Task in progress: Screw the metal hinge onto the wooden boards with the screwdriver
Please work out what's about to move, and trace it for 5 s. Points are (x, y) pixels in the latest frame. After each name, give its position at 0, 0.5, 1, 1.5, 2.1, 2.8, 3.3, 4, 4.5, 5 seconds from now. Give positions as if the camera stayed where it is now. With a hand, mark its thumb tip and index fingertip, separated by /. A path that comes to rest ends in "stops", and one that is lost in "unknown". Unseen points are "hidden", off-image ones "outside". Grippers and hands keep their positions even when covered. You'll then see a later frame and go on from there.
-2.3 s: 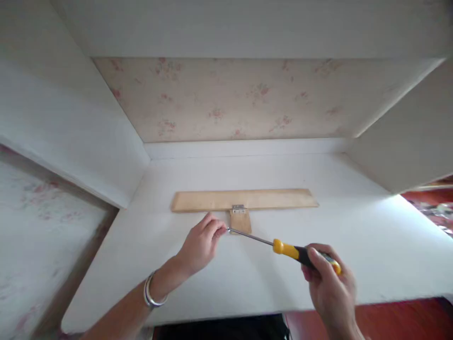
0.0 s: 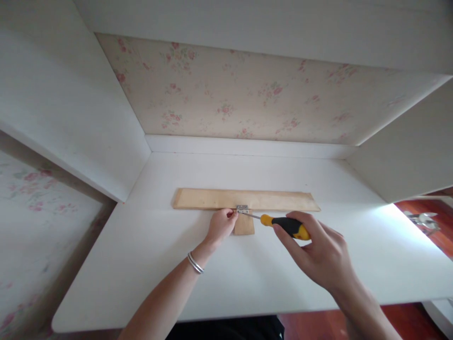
yellow and black screwdriver: (273, 222) (248, 202) (243, 199) (246, 195) stops
right hand: (281, 226)/(288, 220) (242, 203)/(261, 199) (234, 193)/(245, 179) (240, 161)/(261, 166) (241, 172)/(260, 176) (242, 188)/(258, 179) (245, 190)/(255, 178) (239, 189)/(256, 179) (238, 186)/(255, 179) (242, 185)/(259, 176)

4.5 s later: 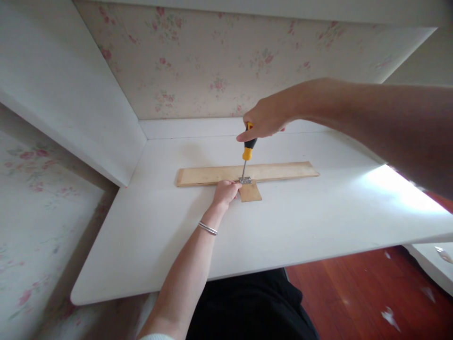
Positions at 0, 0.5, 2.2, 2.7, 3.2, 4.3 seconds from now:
right hand: (240, 143)/(256, 137) (244, 143)/(259, 136) (239, 144)/(250, 136) (237, 142)/(248, 132) (240, 144)/(252, 138) (239, 145)/(251, 137)

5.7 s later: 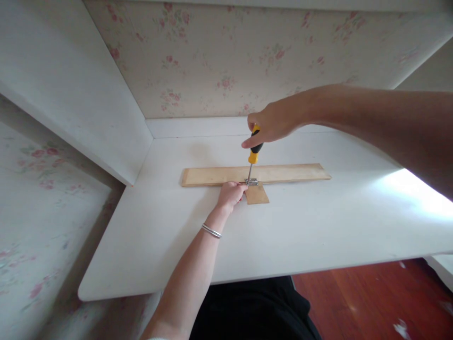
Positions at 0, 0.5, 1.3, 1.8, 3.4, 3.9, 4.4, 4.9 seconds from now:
yellow and black screwdriver: hidden (254, 156) (254, 157) (253, 158) (254, 157) (257, 158) (266, 155) (331, 153)

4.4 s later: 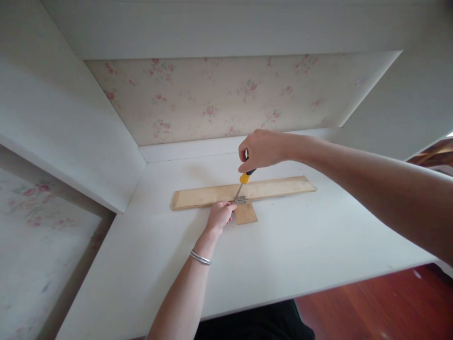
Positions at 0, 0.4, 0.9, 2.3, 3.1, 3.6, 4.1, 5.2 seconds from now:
yellow and black screwdriver: (245, 178) (307, 169) (365, 198) (357, 199) stops
left hand: (237, 205)/(236, 211) (237, 205)/(237, 212) (237, 207)/(238, 210) (243, 216)/(234, 210) (241, 228)/(232, 221) (241, 215)/(233, 214) (243, 225)/(237, 222) (244, 218)/(238, 221)
right hand: (243, 168)/(247, 165) (323, 164)/(322, 167) (370, 203)/(373, 202) (357, 206)/(364, 203) stops

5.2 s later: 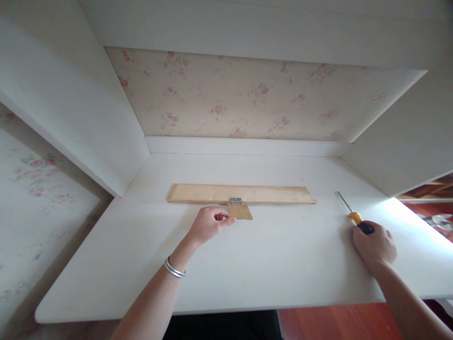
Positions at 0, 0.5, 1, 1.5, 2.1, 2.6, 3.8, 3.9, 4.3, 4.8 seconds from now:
wooden boards joined by a metal hinge: (239, 195) (239, 196) (239, 195) (239, 195) (239, 195) (239, 196) (240, 194) (240, 194) (244, 194) (254, 182)
left hand: (235, 219)/(229, 221) (234, 228)/(227, 228) (235, 216)/(228, 223) (234, 227)/(228, 227) (235, 219)/(229, 222) (234, 217)/(230, 222) (231, 220)/(228, 223) (230, 217)/(226, 220) (205, 205)/(202, 184) (213, 193)/(212, 175)

